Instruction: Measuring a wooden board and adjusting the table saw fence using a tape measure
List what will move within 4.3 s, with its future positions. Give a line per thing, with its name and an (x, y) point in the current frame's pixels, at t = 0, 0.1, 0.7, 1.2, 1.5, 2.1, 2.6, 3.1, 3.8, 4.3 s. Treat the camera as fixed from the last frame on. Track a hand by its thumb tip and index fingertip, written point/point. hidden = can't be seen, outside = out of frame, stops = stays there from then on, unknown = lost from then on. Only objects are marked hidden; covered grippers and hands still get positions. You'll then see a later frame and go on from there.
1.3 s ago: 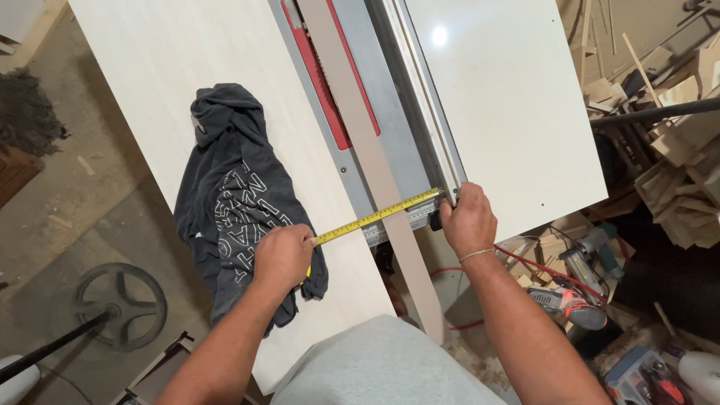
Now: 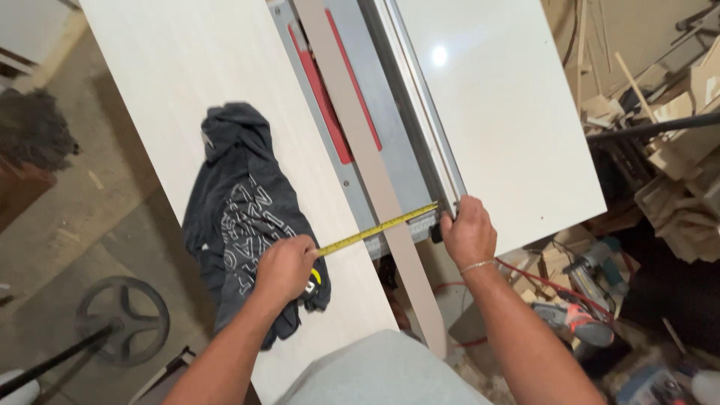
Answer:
yellow and black tape measure: (308, 280) (306, 275) (275, 243) (272, 237) stops
aluminum table saw fence with black locking lever: (421, 107) (417, 94) (413, 93) (413, 93) (413, 93) (415, 96) (424, 98) (420, 90) (420, 95) (422, 98)
left hand: (316, 251)/(311, 254) (309, 248)/(308, 250) (266, 209)/(266, 209) (257, 189)/(228, 175) (406, 161)/(391, 125) (471, 126)/(446, 120) (473, 126)/(445, 128) (471, 124)/(441, 128) (471, 127)/(446, 122) (420, 164)/(410, 151)
right hand: (445, 216)/(459, 212) (444, 216)/(458, 212) (443, 215)/(456, 214) (442, 217)/(455, 217) (440, 218)/(453, 215) (444, 221)/(459, 217) (488, 262)/(478, 264) (467, 246)/(465, 254) (453, 226)/(439, 231) (474, 272)/(468, 277)

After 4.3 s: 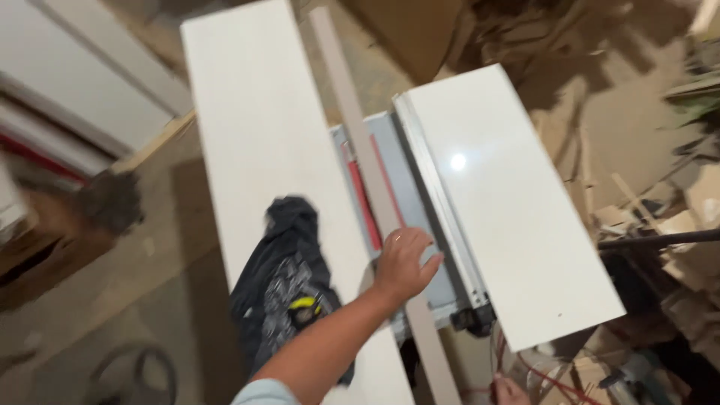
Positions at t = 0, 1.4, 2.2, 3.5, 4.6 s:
yellow and black tape measure: (304, 312) (360, 384) (304, 356) (315, 355) (263, 199)
left hand: (437, 259)/(428, 247) (368, 386)/(366, 359) (319, 336)/(319, 339) (328, 330)/(326, 336) (275, 179)/(275, 180)
right hand: (496, 378)/(489, 384) (374, 362)/(373, 360) (433, 332)/(444, 318) (411, 357)/(429, 319) (377, 264)/(385, 236)

